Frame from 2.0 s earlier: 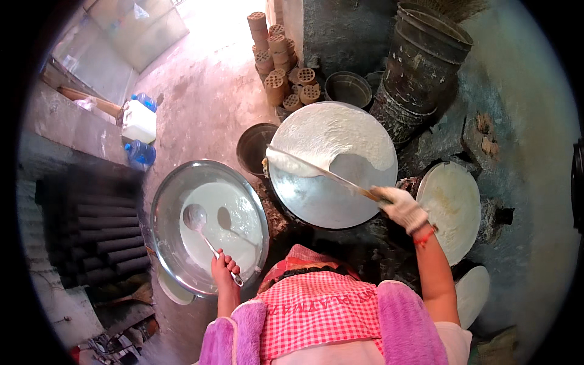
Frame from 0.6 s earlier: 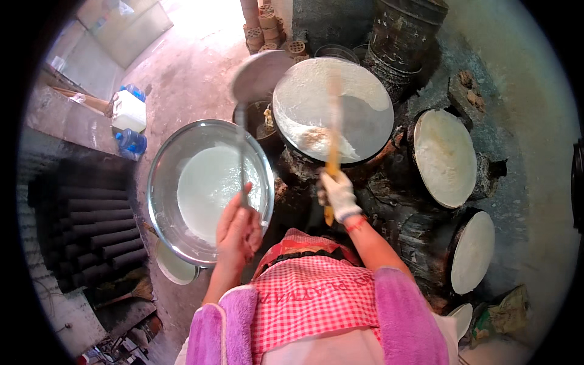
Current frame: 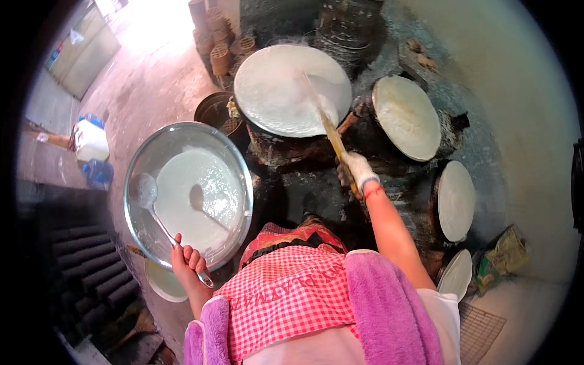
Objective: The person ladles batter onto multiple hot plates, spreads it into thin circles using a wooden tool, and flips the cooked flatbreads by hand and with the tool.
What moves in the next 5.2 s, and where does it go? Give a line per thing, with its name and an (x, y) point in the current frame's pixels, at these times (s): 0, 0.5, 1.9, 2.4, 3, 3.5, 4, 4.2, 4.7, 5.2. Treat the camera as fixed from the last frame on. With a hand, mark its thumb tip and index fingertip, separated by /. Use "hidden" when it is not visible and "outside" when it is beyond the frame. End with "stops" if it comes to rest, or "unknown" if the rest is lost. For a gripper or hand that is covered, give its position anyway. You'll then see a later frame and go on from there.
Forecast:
metal ladle: (161, 224) (184, 220) (442, 172) (304, 84) (315, 142) (278, 117) (335, 71) (354, 106) (340, 105) (334, 109)
long wooden spreader stick: (330, 130) (350, 135) (341, 126) (347, 106) (318, 136) (294, 153) (442, 175) (438, 170) (453, 169) (460, 139)
left hand: (175, 245)/(178, 234) (195, 237)/(199, 224) (397, 226)/(396, 216) (304, 152)/(298, 127) (315, 150)/(321, 152) (260, 150)/(277, 136) (309, 117)/(324, 103) (338, 118)/(350, 116) (324, 122)/(338, 119) (320, 128)/(335, 125)
right hand: (341, 152)/(338, 160) (363, 165)/(363, 171) (345, 140)/(342, 132) (351, 130)/(347, 124) (336, 160)/(327, 153) (327, 179)/(322, 168) (422, 187)/(423, 187) (414, 179)/(420, 175) (433, 169)/(436, 167) (444, 142)/(445, 140)

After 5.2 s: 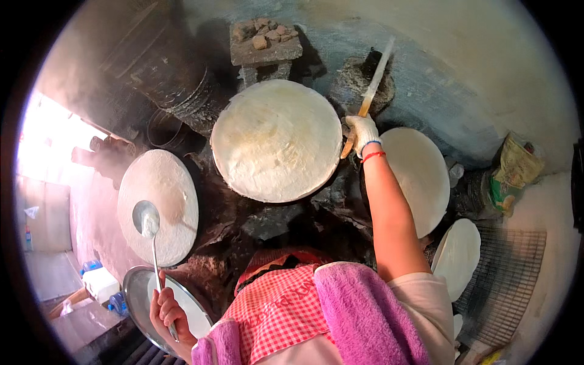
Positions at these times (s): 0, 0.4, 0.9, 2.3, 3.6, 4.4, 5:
metal ladle: (155, 257) (163, 264) (168, 275) (380, 364) (364, 301) (331, 271) (453, 313)
long wooden spreader stick: (369, 97) (344, 92) (346, 61) hidden (334, 324) (301, 295) (419, 341)
thin round flatbread: (276, 141) (278, 140) (270, 133) outside outside stops
thin round flatbread: (457, 257) (457, 257) (457, 257) (457, 257) (457, 257) (488, 263) outside
left hand: (152, 293)/(162, 273) (164, 300)/(172, 279) (170, 305)/(177, 286) outside (332, 321)/(344, 319) (294, 285)/(314, 287) (432, 324)/(439, 325)
right hand: (347, 119)/(351, 112) (336, 117)/(337, 108) (338, 97)/(339, 91) unknown

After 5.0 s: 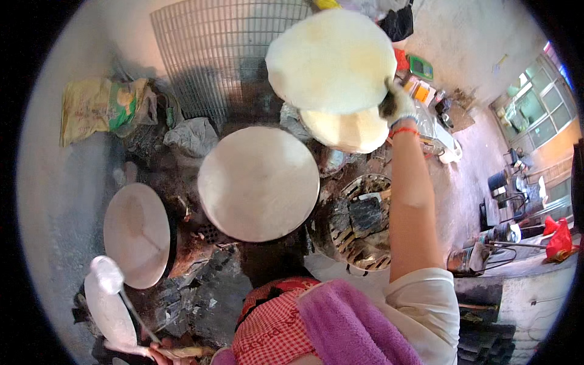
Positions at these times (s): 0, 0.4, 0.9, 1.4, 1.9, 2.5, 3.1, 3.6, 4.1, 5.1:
metal ladle: (130, 308) (178, 270) (174, 250) (179, 271) (130, 337) outside (127, 364) outside hidden outside
long wooden spreader stick: (157, 351) (182, 311) (165, 293) (170, 319) outside outside outside outside outside outside
thin round flatbread: (330, 61) (344, 116) (339, 114) stops
greasy brown rag: (370, 250) (370, 250) (363, 252) (368, 251) (267, 239) (141, 193) (128, 181) (205, 243) (157, 327) (131, 337)
left hand: (148, 328)/(148, 316) (166, 297)/(174, 281) (168, 287)/(155, 271) (156, 305)/(166, 305) (128, 364)/(130, 363) outside outside outside outside unknown
right hand: (390, 79)/(387, 78) (374, 130)/(379, 131) (373, 251)/(376, 235) (375, 249)/(376, 242) (280, 249)/(262, 237) (131, 219)/(130, 206) (126, 206)/(127, 202) (189, 262)/(185, 259) (136, 333)/(137, 336) (129, 356)/(125, 352)

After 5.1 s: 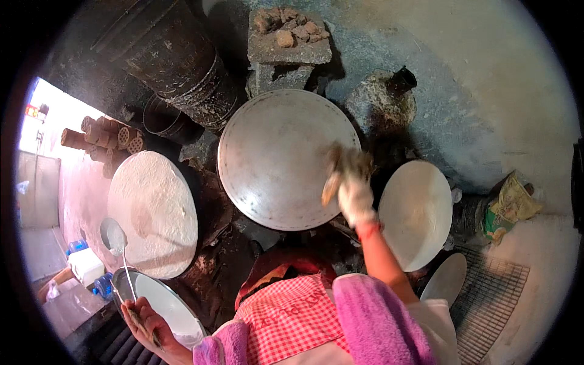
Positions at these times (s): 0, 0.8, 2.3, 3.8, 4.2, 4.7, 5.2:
metal ladle: (127, 272) (124, 287) outside (165, 355) outside outside (174, 347)
long wooden spreader stick: (130, 312) (139, 325) outside (182, 350) outside (198, 354) (224, 345)
greasy brown rag: (345, 169) (304, 251) hidden hidden hidden hidden hidden
left hand: (123, 307)/(126, 305) (120, 316)/(130, 317) outside (173, 360)/(177, 359) outside outside (182, 358)/(184, 355)
right hand: (339, 176)/(341, 160) (301, 252)/(298, 241) outside (213, 363)/(199, 356) outside outside/(223, 352) outside

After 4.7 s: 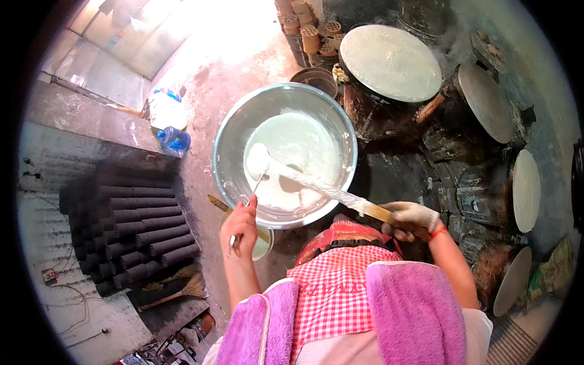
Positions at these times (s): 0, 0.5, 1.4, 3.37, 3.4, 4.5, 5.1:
metal ladle: (255, 190) (310, 174) (522, 293) (547, 211) (547, 211) (550, 197) (537, 214)
long wooden spreader stick: (342, 197) (430, 170) (496, 319) (525, 282) (526, 278) (523, 291) (518, 267)
left hand: (240, 205)/(254, 196) (304, 196)/(308, 195) (518, 280)/(524, 281) (536, 217)/(535, 217) (536, 217)/(535, 217) (540, 211)/(537, 209) (531, 215)/(531, 208)
right hand: (392, 218)/(378, 209) (428, 241)/(440, 225) (475, 326)/(474, 323) (512, 290)/(508, 289) (513, 287)/(510, 287) (508, 310)/(509, 307) (503, 301)/(505, 298)

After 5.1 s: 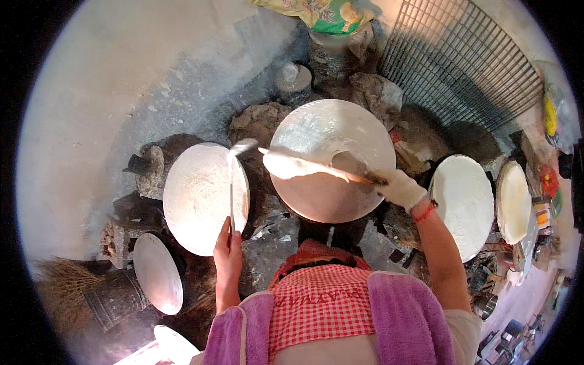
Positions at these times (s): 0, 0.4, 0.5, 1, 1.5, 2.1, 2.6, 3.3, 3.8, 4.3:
metal ladle: (232, 192) (264, 218) (275, 232) (227, 223) (179, 248) (207, 245) (247, 244) (236, 216) (267, 221) (305, 246)
long wooden spreader stick: (324, 169) (327, 180) (339, 195) (320, 199) (345, 216) (380, 205) (362, 174) (358, 206) (351, 210) (330, 206)
left hand: (236, 232)/(229, 220) (266, 261)/(254, 244) (274, 275)/(264, 256) (228, 278)/(232, 256) (186, 276)/(191, 265) (209, 275)/(215, 261) (249, 277)/(255, 261) (237, 254)/(241, 244) (258, 241)/(270, 235) (296, 255)/(312, 255)
right hand: (381, 186)/(376, 174) (376, 202)/(374, 192) (387, 226)/(385, 213) (305, 229)/(307, 225) (347, 251)/(348, 248) (386, 240)/(387, 239) (376, 205)/(374, 199) (354, 226)/(358, 214) (360, 236)/(361, 223) (350, 244)/(348, 229)

